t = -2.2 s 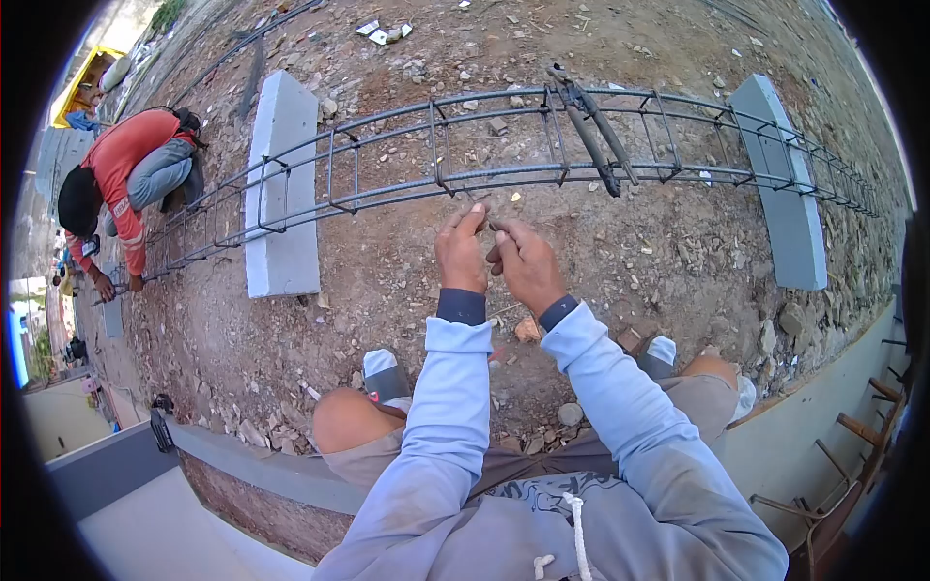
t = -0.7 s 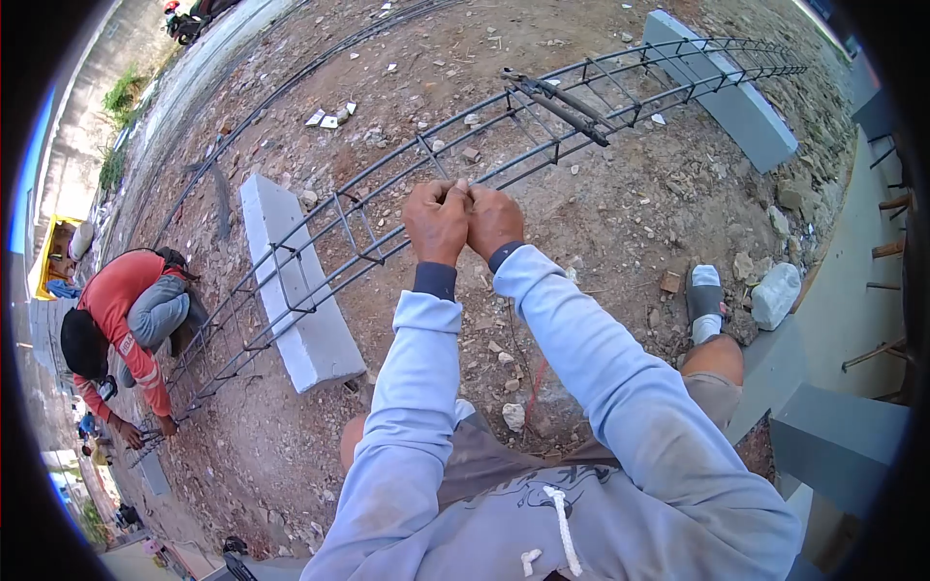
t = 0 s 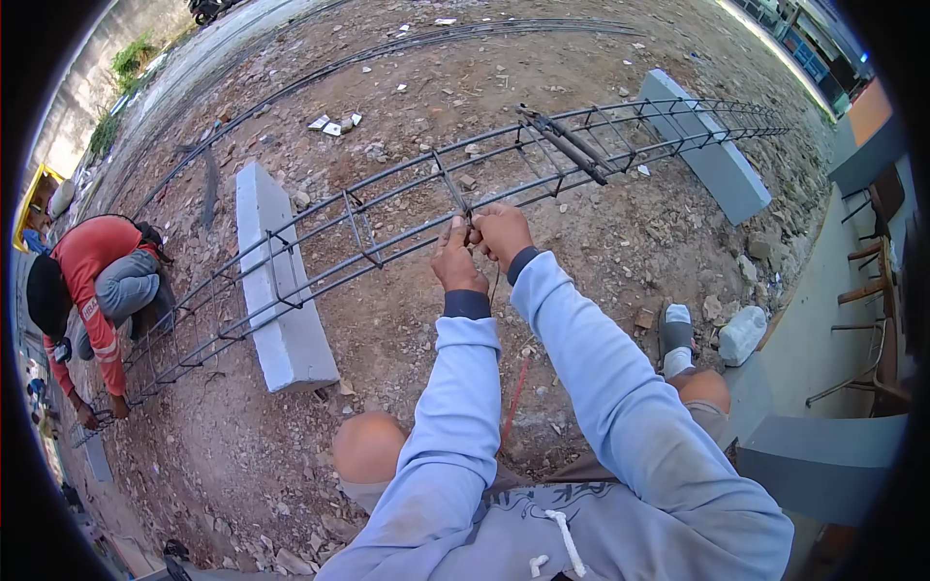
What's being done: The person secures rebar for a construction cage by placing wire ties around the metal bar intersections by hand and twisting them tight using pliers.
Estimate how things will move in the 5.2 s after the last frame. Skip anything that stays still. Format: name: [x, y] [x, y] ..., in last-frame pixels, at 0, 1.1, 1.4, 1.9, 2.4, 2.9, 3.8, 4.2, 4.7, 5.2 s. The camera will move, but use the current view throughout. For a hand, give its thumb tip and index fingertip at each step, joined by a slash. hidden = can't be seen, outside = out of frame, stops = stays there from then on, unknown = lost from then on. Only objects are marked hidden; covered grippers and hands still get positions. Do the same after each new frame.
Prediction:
thin tie wire: [496, 282] [540, 330] [537, 325] [514, 317] [513, 315] [516, 316] [472, 227] [482, 213] stops
left hand: [456, 218]/[460, 214] [461, 216]/[464, 215] [458, 213]/[462, 211] [441, 201]/[460, 201] [443, 203]/[459, 199] [438, 203]/[456, 200] [464, 200]/[461, 204] [462, 199]/[459, 207] [463, 204]/[479, 218] [467, 211]/[480, 214]
right hand: [478, 217]/[472, 229] [468, 218]/[481, 218] [472, 217]/[482, 217] [469, 215]/[483, 215] [469, 213]/[483, 217] [468, 213]/[483, 216] [475, 228]/[480, 228] [497, 202]/[506, 200] [553, 156]/[565, 149] [572, 146]/[582, 139]

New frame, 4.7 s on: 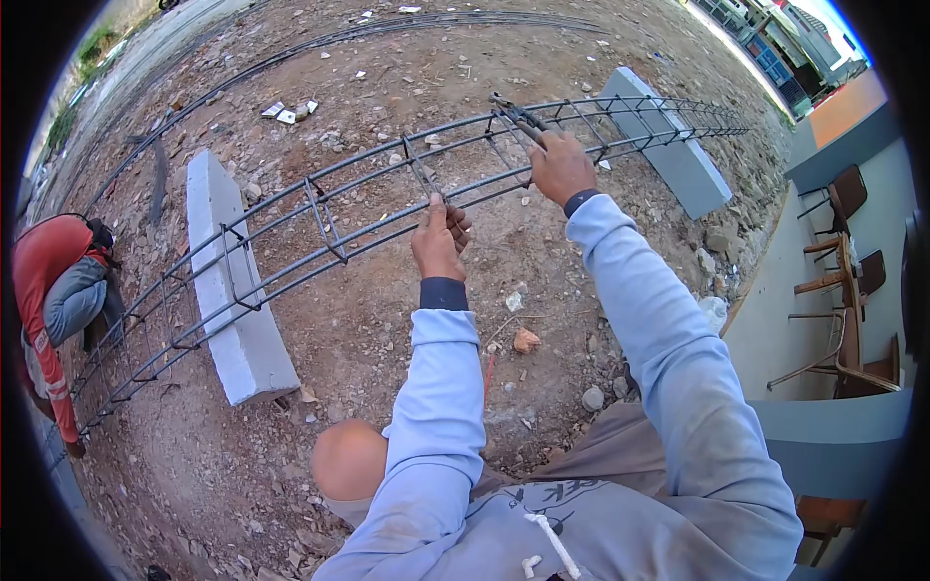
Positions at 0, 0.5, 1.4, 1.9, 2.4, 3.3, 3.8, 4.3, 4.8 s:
dark metal pliers: [526, 125] [532, 122] [497, 196] [496, 218] [505, 229] [515, 229] [516, 237] [500, 248] [522, 227]
thin tie wire: [462, 209] [457, 211] [446, 216] [443, 215] [557, 301] hidden hidden [591, 335] [591, 340]
left hand: [435, 196]/[451, 211] [439, 203]/[452, 207] [448, 215]/[458, 221] [443, 215]/[454, 219] [479, 190]/[485, 193] [472, 196]/[498, 198] [481, 195]/[503, 218] [469, 216]/[491, 207] [475, 193]/[494, 201]
right hand: [532, 149]/[542, 142] [548, 139]/[556, 133] [543, 212]/[516, 170] [525, 244]/[541, 237] [526, 276]/[548, 217] [550, 271]/[566, 223] [539, 270]/[552, 261] [520, 306]/[544, 298] [553, 270]/[574, 238]

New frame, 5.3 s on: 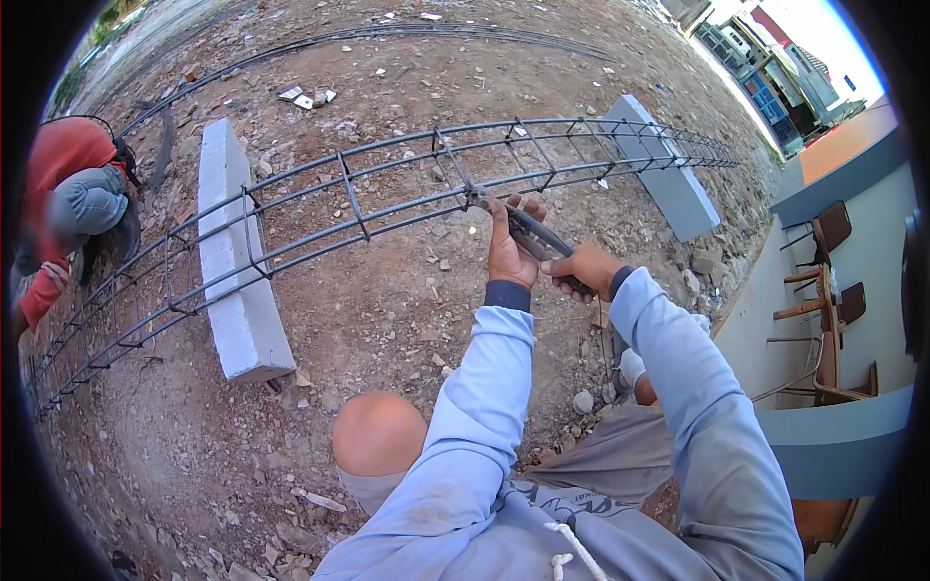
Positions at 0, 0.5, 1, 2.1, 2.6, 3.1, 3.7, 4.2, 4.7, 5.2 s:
dark metal pliers: [535, 237] [508, 262] [509, 258] [521, 254] [494, 267] [487, 281] [469, 376] stops
thin tie wire: [602, 334] [566, 351] [532, 365] [527, 373] [540, 388] [513, 393] [428, 274] [376, 240] [367, 229] [428, 370]
left hand: [495, 202]/[518, 203] [489, 212]/[498, 228] [481, 216]/[476, 226] [501, 200]/[507, 214] [456, 219]/[477, 228] [466, 248]/[465, 255] [411, 236]/[417, 239] [325, 208]/[320, 214] [356, 198]/[346, 190] [354, 188]/[346, 203]
right hand: [545, 266]/[561, 285] [500, 295]/[514, 284] [494, 291]/[486, 294] [513, 298]/[541, 276] [504, 287]/[496, 304] [477, 308]/[474, 307] [445, 277]/[432, 273] [402, 264]/[393, 257] [380, 237]/[370, 228] [368, 227]/[371, 227]

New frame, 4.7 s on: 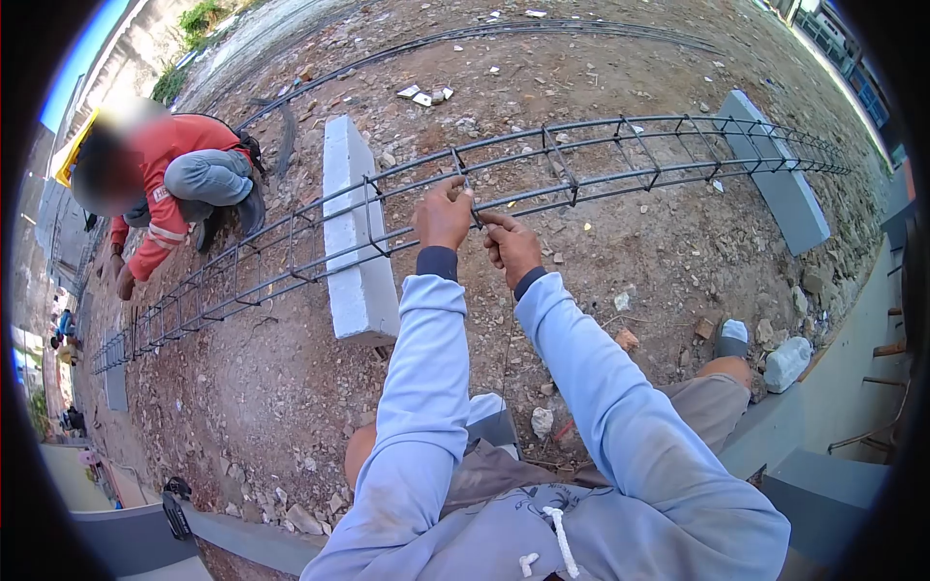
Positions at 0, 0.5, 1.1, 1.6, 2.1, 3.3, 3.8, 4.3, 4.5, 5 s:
thin tie wire: [478, 218] [522, 352] [472, 214] [471, 220] [578, 374] [561, 361] [566, 363] [544, 332] [534, 336] [581, 337]
left hand: [467, 190]/[459, 182] [465, 181]/[459, 194] [455, 213]/[465, 210] [460, 223]/[469, 219] [476, 213]/[478, 216] [453, 209]/[467, 209] [462, 205]/[473, 209] stops
right hand: [489, 226]/[482, 218] [478, 216]/[482, 217] [471, 215]/[483, 218] [473, 212]/[488, 214] [474, 218]/[486, 217] [470, 213]/[487, 220] [470, 202]/[486, 227] [469, 202]/[473, 220] [470, 203]/[471, 226] [477, 223]/[489, 236]

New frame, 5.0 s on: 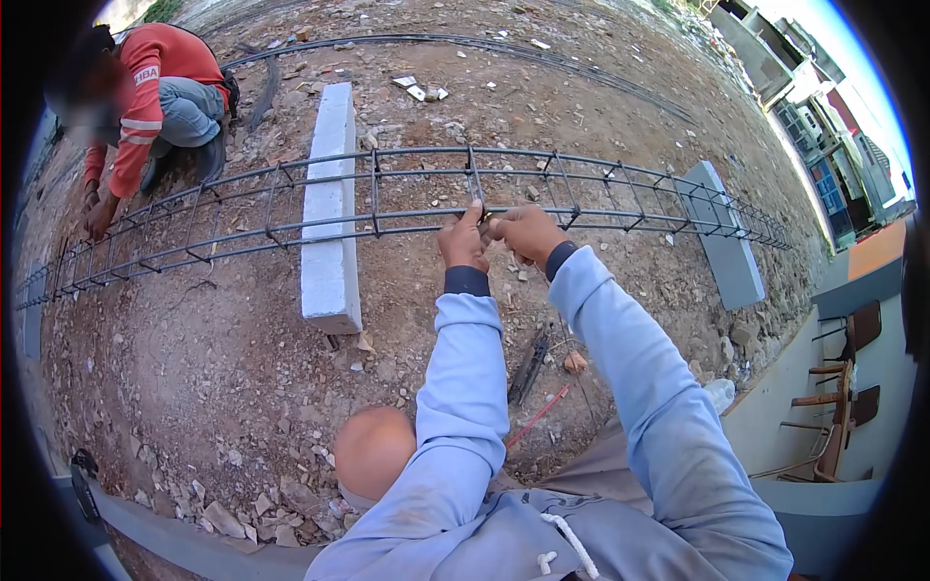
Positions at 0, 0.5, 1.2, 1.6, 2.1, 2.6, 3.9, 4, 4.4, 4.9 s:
dark metal pliers: [530, 363] [530, 363] [530, 363] [538, 350] [649, 278] [548, 230] [536, 228] [536, 227] [534, 231] [531, 252]
thin tie wire: [570, 349] [493, 208] hidden hidden [607, 313] [595, 304] hidden hidden hidden [622, 320]
left hand: [476, 202]/[474, 207] [477, 203]/[473, 205] [475, 202]/[476, 210] [474, 218]/[476, 226] [483, 218]/[493, 211] [488, 221]/[495, 217] [493, 224]/[495, 214] [495, 224]/[497, 213] [490, 225]/[496, 216] [481, 208]/[511, 194]
right hand: [493, 224]/[498, 239] [504, 200]/[512, 194] [524, 343]/[532, 333] [517, 369]/[538, 361] [633, 298]/[638, 292] [595, 271]/[574, 212] [579, 254]/[562, 197] [572, 244]/[561, 197] [565, 248]/[559, 212] [545, 263]/[555, 281]

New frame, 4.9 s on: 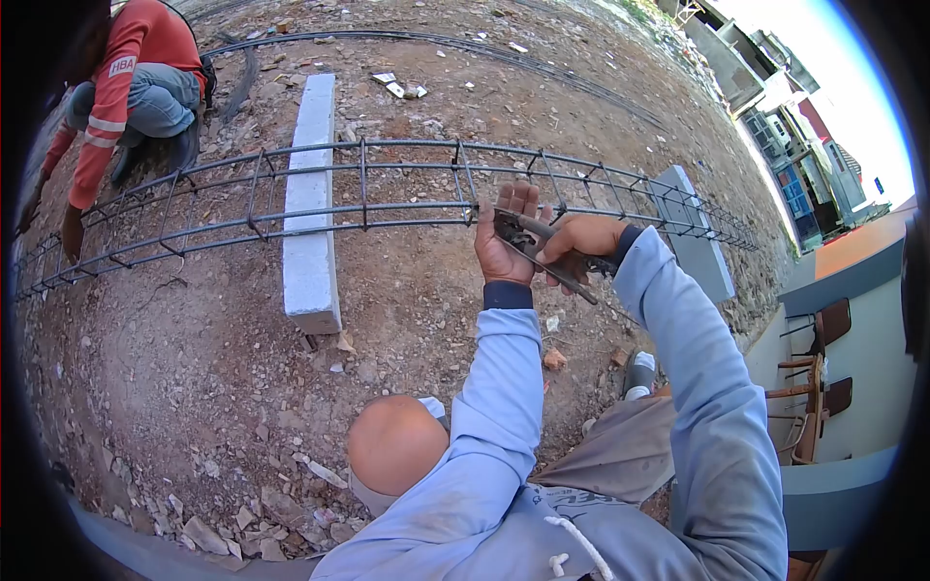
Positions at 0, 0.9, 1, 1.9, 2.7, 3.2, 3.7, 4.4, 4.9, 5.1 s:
dark metal pliers: [535, 244] [548, 237] [549, 233] [554, 210] [526, 178] [539, 189] [542, 185] [546, 248] [546, 245] [536, 216]
thin tie wire: [618, 311] [640, 307] [643, 306] hidden [646, 119] [655, 135] [665, 152] [620, 256] [583, 325] [555, 313]
left hand: [477, 201]/[506, 189] [492, 197]/[519, 194] [494, 195]/[519, 191] [501, 190]/[528, 190] [494, 174]/[524, 174] [490, 178]/[523, 170] [492, 181]/[525, 171] [490, 212]/[516, 209] [508, 206]/[510, 210] [485, 211]/[490, 215]
right hand: [542, 256]/[551, 274] [559, 245]/[582, 273] [560, 246]/[590, 261] [579, 227]/[593, 231] [579, 163]/[566, 148] [575, 213]/[576, 168] [571, 177]/[575, 164] [549, 270]/[559, 289] [546, 268]/[544, 283] [535, 241]/[538, 252]

